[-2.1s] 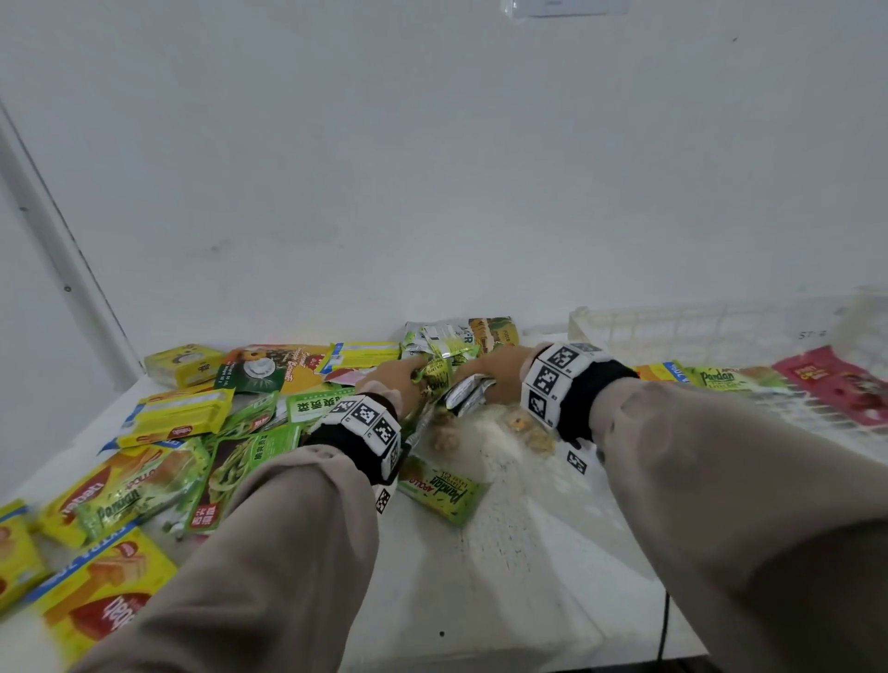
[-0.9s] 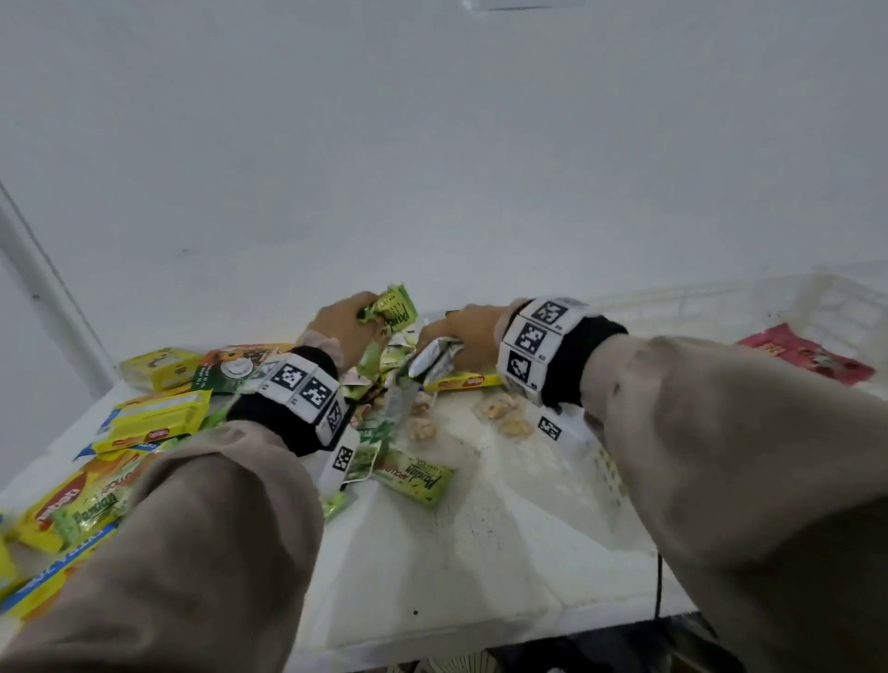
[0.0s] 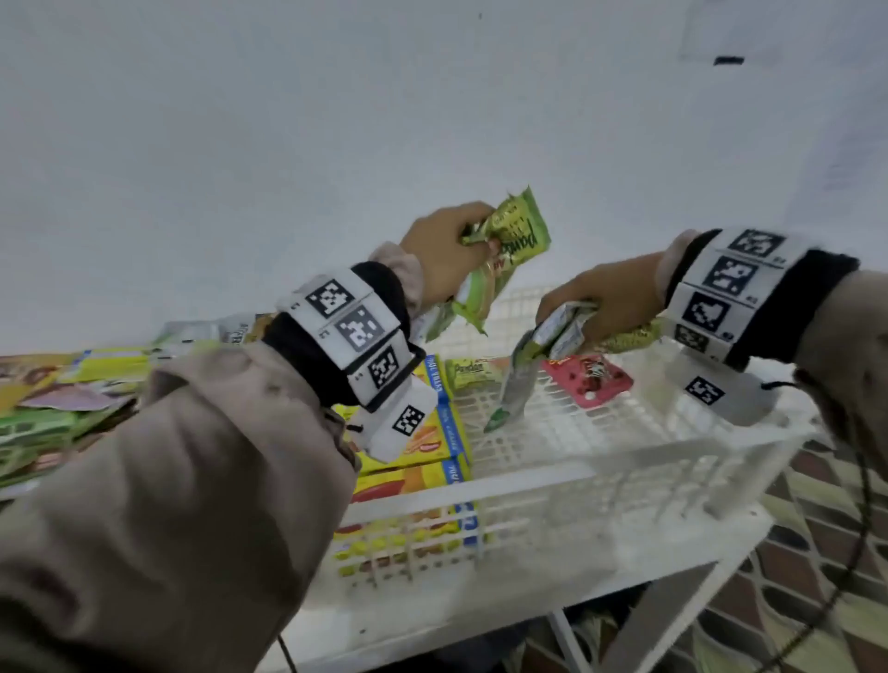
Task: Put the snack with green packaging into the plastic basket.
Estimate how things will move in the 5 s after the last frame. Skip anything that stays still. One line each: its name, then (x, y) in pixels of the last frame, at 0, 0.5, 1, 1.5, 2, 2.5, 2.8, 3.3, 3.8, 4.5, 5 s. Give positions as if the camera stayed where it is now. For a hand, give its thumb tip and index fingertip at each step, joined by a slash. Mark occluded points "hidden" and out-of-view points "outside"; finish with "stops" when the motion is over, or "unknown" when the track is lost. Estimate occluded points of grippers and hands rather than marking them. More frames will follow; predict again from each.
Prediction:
bunch of green Pandan cake packets: (499, 250) (571, 385) hidden hidden hidden hidden hidden hidden hidden hidden hidden
bunch of green and silver snack packets: (555, 337) (621, 426) (629, 431) (629, 431) hidden hidden hidden hidden hidden hidden hidden
green Pandan cake packet: hidden hidden (526, 437) (526, 437) (496, 461) (518, 424) (494, 357) (502, 391) (490, 391) (489, 386) (497, 389)
left hand: (495, 243)/(504, 228) (581, 385)/(577, 359) (626, 348)/(606, 340) (378, 264)/(357, 253) (336, 351)/(327, 314) (312, 347)/(330, 322) stops
right hand: (572, 340)/(533, 329) (661, 398)/(636, 394) (647, 363)/(610, 365) (527, 346)/(497, 339) (507, 479)/(465, 453) (502, 436)/(504, 419) (497, 346)/(487, 341) (527, 356)/(503, 364) (504, 424)/(469, 389) (513, 423)/(471, 397) (490, 404)/(465, 377)

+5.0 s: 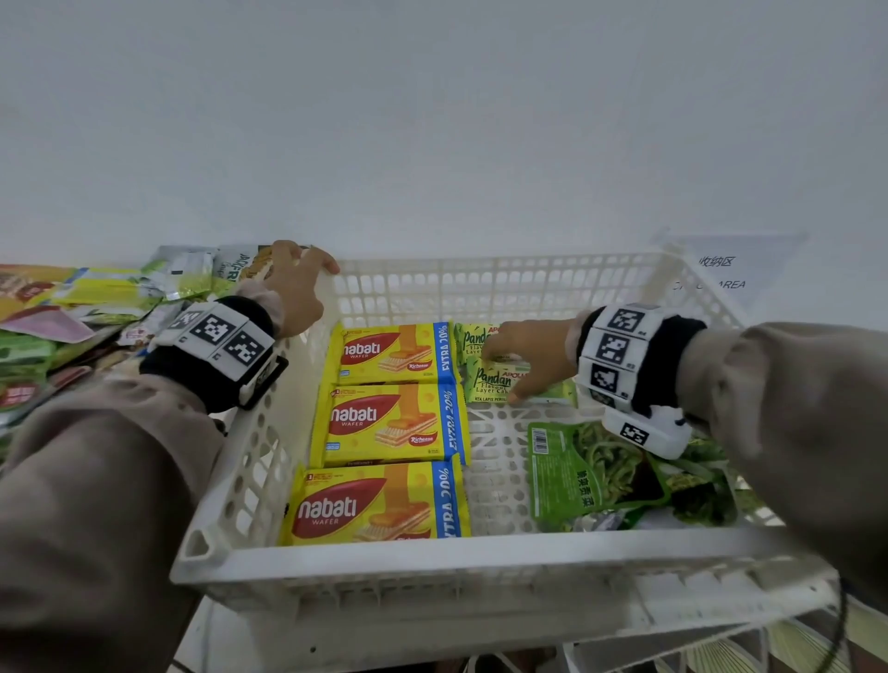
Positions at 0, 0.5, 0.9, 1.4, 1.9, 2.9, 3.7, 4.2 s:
green vegetable snack pouch: (597, 469) (597, 469) (597, 469) (594, 470) (594, 413) (593, 377) (608, 340) (619, 314)
right hand: (505, 396)/(481, 356) (503, 392)/(477, 368) (511, 394)/(484, 364) (561, 427)/(586, 410) (580, 359)/(565, 348) (599, 403)/(568, 350) (613, 346)/(566, 326) (629, 289)/(616, 273)

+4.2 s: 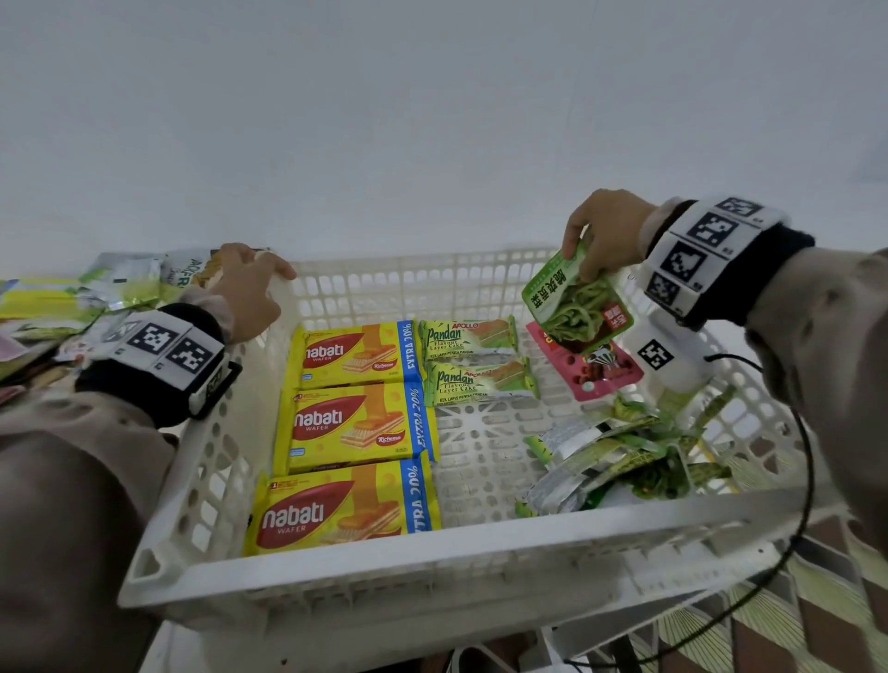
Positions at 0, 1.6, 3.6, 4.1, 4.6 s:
green vegetable snack pouch: (576, 304) (563, 360) (550, 332) stops
green Pandan cake packet: (576, 475) (576, 475) hidden (522, 398) (487, 417)
right hand: (584, 280)/(571, 265) (573, 343)/(565, 320) unknown

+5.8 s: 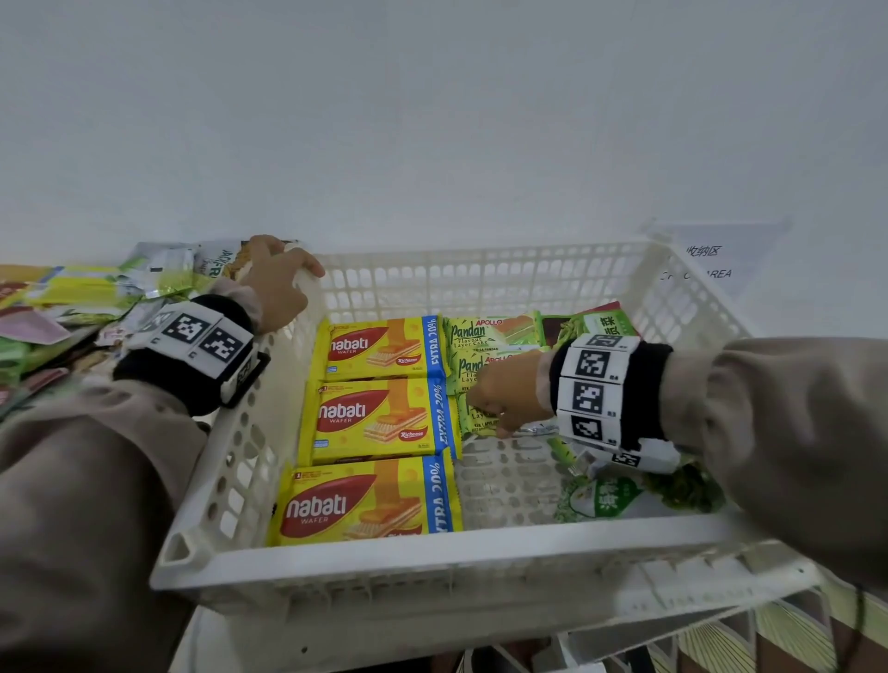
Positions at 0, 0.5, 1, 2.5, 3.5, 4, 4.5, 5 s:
green Pandan cake packet: (572, 452) (590, 431) (606, 412) (512, 463) (517, 460) (526, 459) stops
green and white vegetable snack pouch: (635, 494) (635, 494) (635, 494) (635, 494) (635, 494) (635, 494) (638, 483) (639, 473)
left hand: (285, 296)/(313, 274) (283, 295)/(310, 274) (284, 297)/(311, 274) (284, 296)/(315, 276) (299, 298)/(318, 278) (395, 226)/(371, 199) unknown
right hand: (494, 430)/(501, 411) (565, 474)/(590, 450) (607, 401)/(571, 420) (523, 463)/(521, 456) (522, 456)/(515, 447) (750, 315)/(730, 295) (708, 339)/(698, 271) (710, 332)/(701, 270)

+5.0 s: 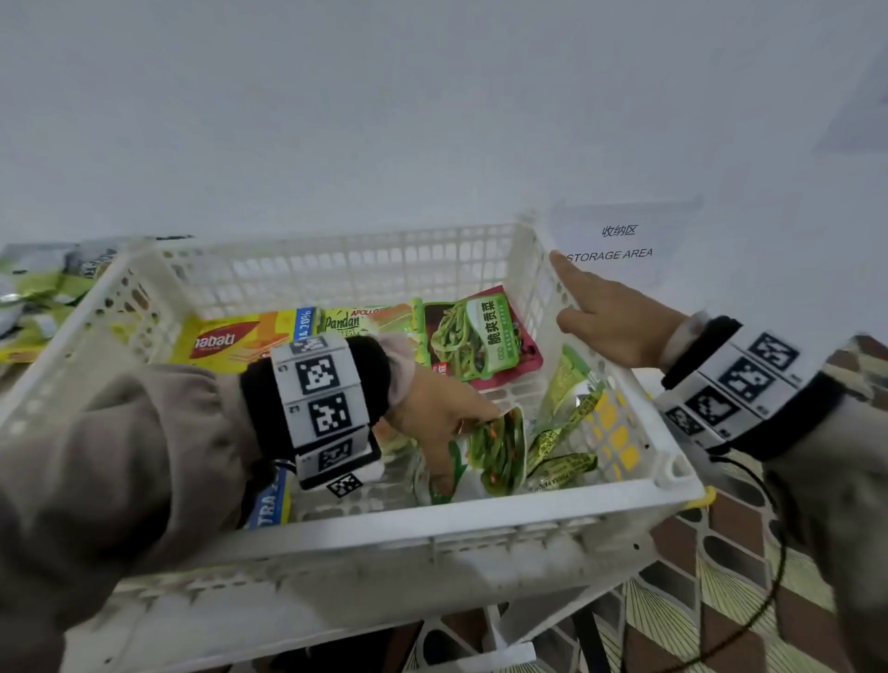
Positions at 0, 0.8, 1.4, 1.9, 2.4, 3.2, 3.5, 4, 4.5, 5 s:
green and white vegetable snack pouch: (479, 458) (470, 350) (452, 346) (425, 340) stops
green Pandan cake packet: (566, 391) (566, 391) (577, 381) (524, 390) (398, 373) (436, 414) (476, 391) (509, 366) (489, 316) (387, 478)
left hand: (456, 473)/(490, 437) (489, 352)/(486, 297) (584, 400)/(558, 361) (534, 359)/(556, 314) (378, 386)/(372, 338) (420, 422)/(436, 375) (481, 429)/(455, 384) (502, 401)/(487, 365) (486, 364)/(463, 319) (388, 471)/(395, 451)

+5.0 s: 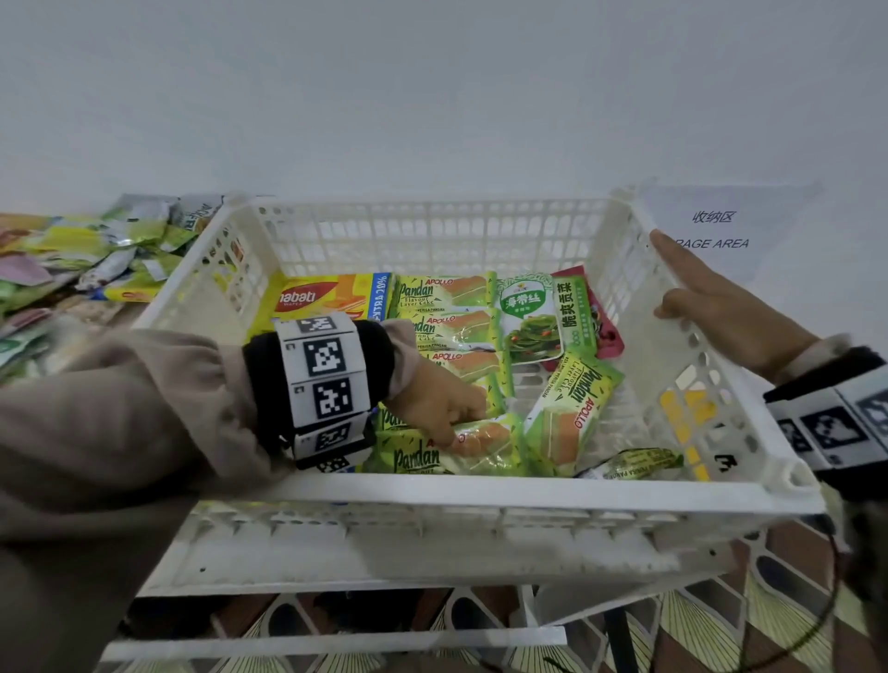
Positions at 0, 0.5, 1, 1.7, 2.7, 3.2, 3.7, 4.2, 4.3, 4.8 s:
green Pandan cake packet: (455, 447) (452, 449) (438, 459) (434, 459) (441, 459) (449, 459) stops
green Pandan cake packet: (569, 411) (569, 411) (569, 411) (569, 411) (569, 411) (569, 415) (561, 419) (544, 343) (509, 291) (452, 287)
left hand: (457, 440)/(465, 422) (445, 444)/(475, 435) (459, 426)/(481, 385) (488, 441)/(525, 371) (485, 463)/(523, 411) (555, 404)/(581, 353) (587, 404)/(600, 348) (541, 317)/(548, 283) (503, 274)/(505, 244) (439, 278)/(414, 268)

